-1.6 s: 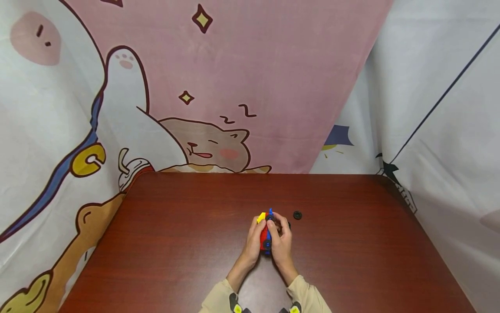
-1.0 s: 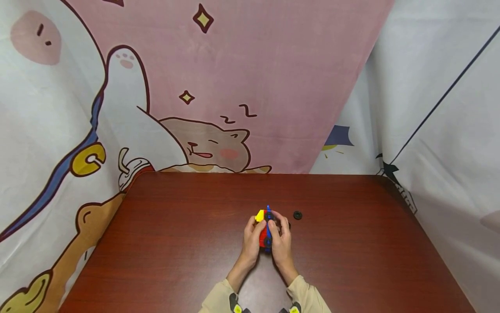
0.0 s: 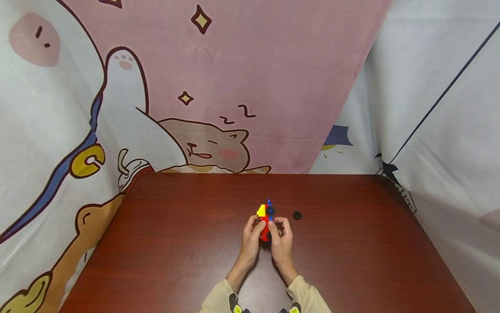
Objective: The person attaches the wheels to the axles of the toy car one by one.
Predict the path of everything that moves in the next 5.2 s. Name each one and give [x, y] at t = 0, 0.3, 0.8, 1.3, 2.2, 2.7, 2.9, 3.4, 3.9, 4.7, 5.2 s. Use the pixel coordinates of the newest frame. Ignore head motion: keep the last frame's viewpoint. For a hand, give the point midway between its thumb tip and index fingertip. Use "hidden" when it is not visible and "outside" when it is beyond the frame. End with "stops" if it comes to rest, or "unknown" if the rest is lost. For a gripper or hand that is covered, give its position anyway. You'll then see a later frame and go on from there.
red, yellow and blue toy car: [266, 223] [268, 221] [264, 219] [261, 214] [265, 213] [264, 212] [264, 212] [263, 211] [263, 212] [276, 216] [273, 218]

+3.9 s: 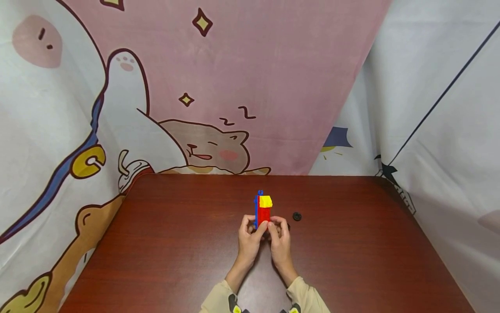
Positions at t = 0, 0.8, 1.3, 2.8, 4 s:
red, yellow and blue toy car: [263, 213] [276, 217] [272, 219] [270, 206] [273, 205]
black toy wheel: [287, 227] hidden hidden [288, 214] [276, 213]
left hand: [269, 222] [272, 224] [274, 222] [274, 208] [277, 208]
right hand: [276, 221] [282, 222] [279, 223] [294, 214] [279, 215]

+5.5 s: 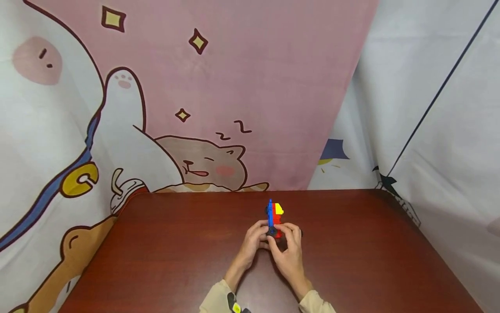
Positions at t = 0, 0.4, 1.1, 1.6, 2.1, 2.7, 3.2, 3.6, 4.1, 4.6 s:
red, yellow and blue toy car: [274, 220] [275, 220] [276, 220] [279, 222] [279, 222] [282, 229] [275, 234] stops
black toy wheel: [273, 231] [273, 231] [273, 233] [273, 235] [276, 235] [277, 241] [273, 248] stops
right hand: [277, 233] [279, 233] [284, 226] [285, 227] [288, 226] [289, 229] [281, 232] [287, 229] [301, 229] [301, 233]

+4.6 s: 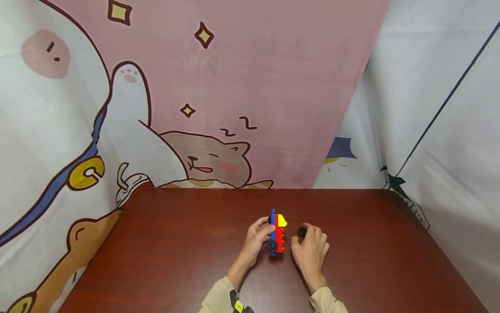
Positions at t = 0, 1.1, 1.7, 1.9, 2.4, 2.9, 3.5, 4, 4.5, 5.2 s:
black toy wheel: [302, 231] [294, 228] [285, 227] [282, 227] [280, 228] [280, 228] [279, 227] [276, 228] [277, 227] [269, 222]
right hand: [305, 232] [297, 228] [290, 230] [287, 230] [286, 229] [286, 229] [288, 229] [287, 226] [287, 227] [290, 234]

